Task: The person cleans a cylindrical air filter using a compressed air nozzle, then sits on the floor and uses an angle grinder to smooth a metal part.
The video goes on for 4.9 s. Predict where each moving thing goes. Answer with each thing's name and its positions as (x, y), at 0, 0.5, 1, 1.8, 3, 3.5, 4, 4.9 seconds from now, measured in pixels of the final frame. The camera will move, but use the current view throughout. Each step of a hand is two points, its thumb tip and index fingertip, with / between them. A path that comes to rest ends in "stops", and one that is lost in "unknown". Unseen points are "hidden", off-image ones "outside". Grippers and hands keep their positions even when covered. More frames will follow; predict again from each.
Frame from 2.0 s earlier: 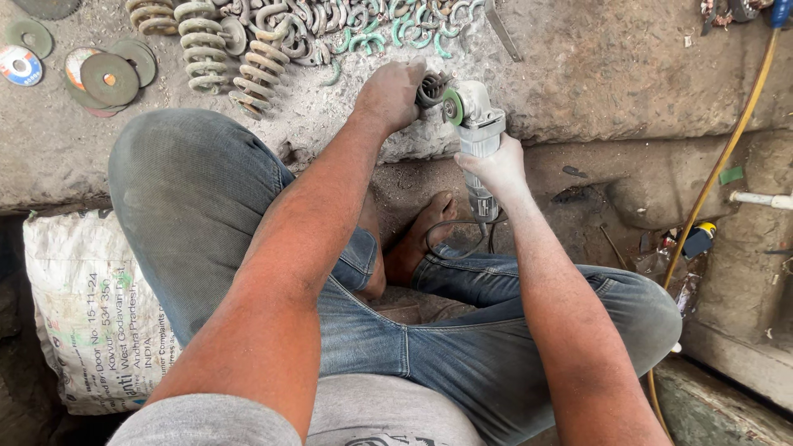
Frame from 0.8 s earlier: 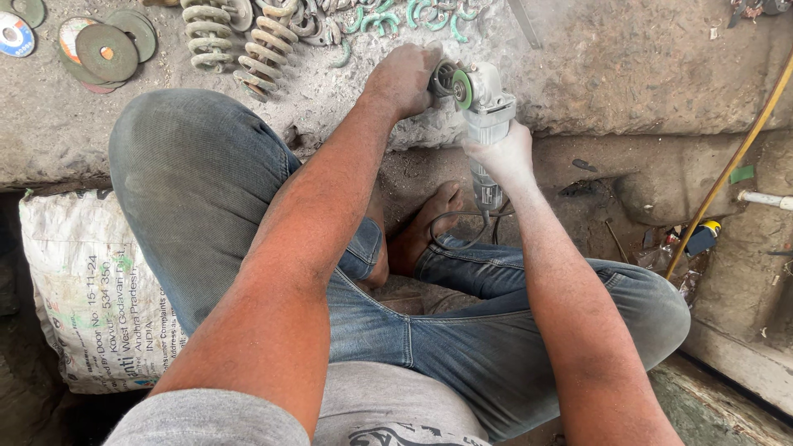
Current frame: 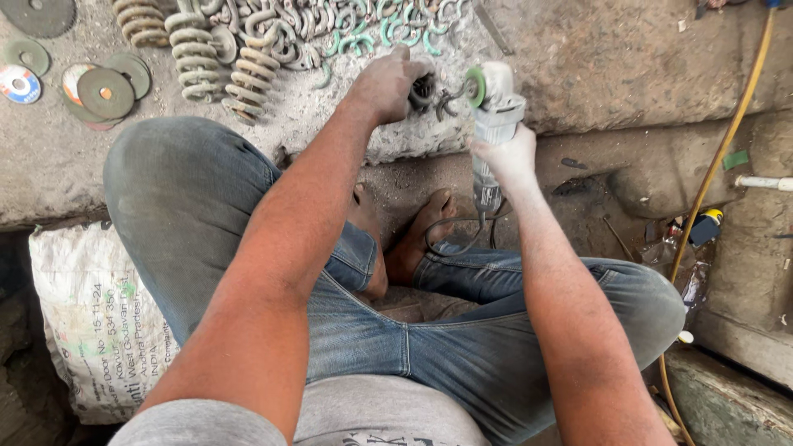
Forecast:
grey angle grinder with green disc: (494, 130) (481, 134) (468, 128) (467, 126) (491, 124) (482, 129) (469, 135) (468, 134)
left hand: (416, 103)/(433, 64) (410, 100)/(409, 66) (415, 103)/(410, 73) (420, 109)/(413, 85) (418, 106)/(414, 76) (415, 104)/(411, 66) stops
right hand: (471, 141)/(483, 123) (458, 147)/(473, 130) (447, 141)/(458, 123) (447, 142)/(462, 122) (469, 135)/(480, 118) (459, 141)/(473, 124) (448, 150)/(462, 133) (445, 146)/(460, 130)

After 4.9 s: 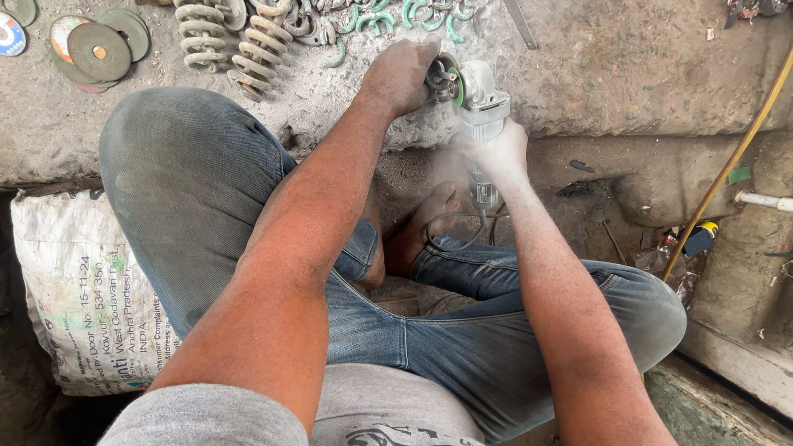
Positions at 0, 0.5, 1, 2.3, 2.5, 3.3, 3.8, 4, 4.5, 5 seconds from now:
grey angle grinder with green disc: (482, 126) (481, 127) (481, 128) (496, 117) (487, 126) (479, 127) (478, 127) (478, 126) (494, 122) (491, 124)
left hand: (436, 87)/(435, 54) (444, 84)/(441, 44) (443, 85)/(434, 55) (442, 84)/(426, 51) (433, 92)/(421, 59) (425, 94)/(424, 64) (425, 89)/(425, 62) (425, 88)/(425, 64) (431, 100)/(435, 57) (425, 99)/(428, 44)

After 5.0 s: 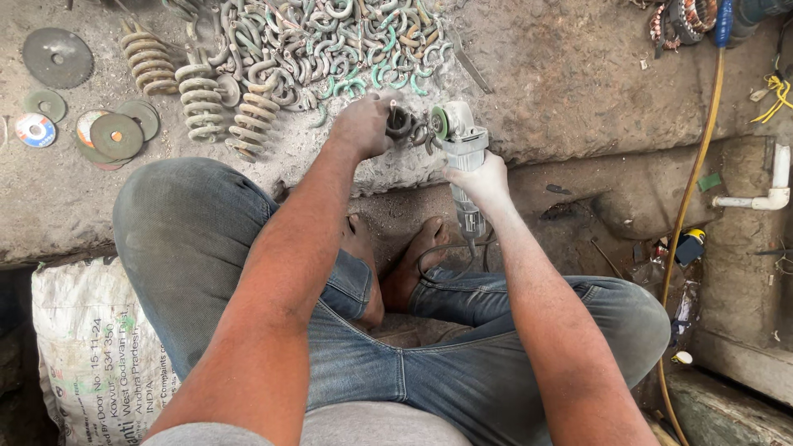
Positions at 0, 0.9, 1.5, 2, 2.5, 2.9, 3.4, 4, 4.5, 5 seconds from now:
grey angle grinder with green disc: (465, 161) (451, 164) (452, 161) (448, 159) (447, 157) (458, 161) (461, 162) (453, 170) stops
left hand: (400, 146)/(397, 100) (394, 135)/(392, 111) (396, 134)/(393, 107) (391, 133)/(393, 111) (395, 132)/(393, 114) (399, 137)/(384, 114) (397, 147)/(386, 108) (381, 128)/(396, 112) (390, 130)/(395, 115) (391, 125)/(400, 120)
right hand: (445, 171)/(455, 158) (433, 178)/(442, 162) (434, 175)/(445, 160) (429, 168)/(441, 158) (431, 172)/(444, 156) (441, 175)/(450, 159) (442, 174)/(453, 159) (436, 184)/(444, 169) stops

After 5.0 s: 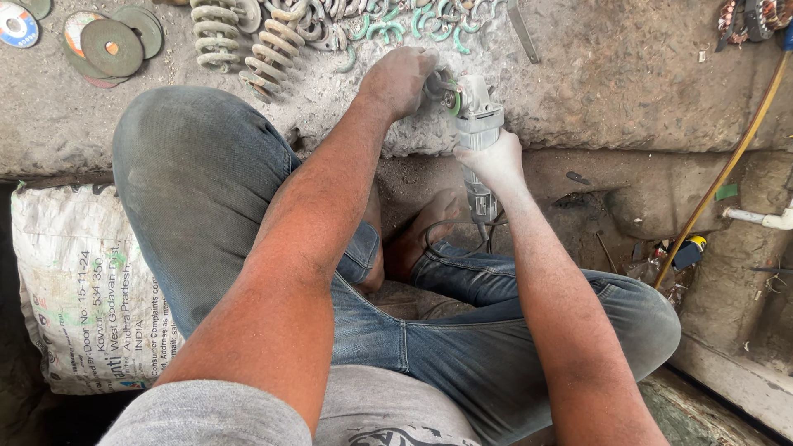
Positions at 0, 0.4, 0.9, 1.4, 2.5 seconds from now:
grey angle grinder with green disc: (478, 140) (477, 139) (482, 140) (521, 123) (558, 117)
dark metal coil piece: (435, 83) (437, 83) (434, 83) (439, 31) hidden
left hand: (424, 79)/(435, 75) (419, 76)/(431, 68) (420, 88)/(428, 75) (419, 60)/(400, 46) outside
right hand: (459, 151)/(471, 137) (459, 152)/(471, 139) (463, 150)/(472, 136) (498, 128)/(505, 116) (535, 118)/(541, 110)

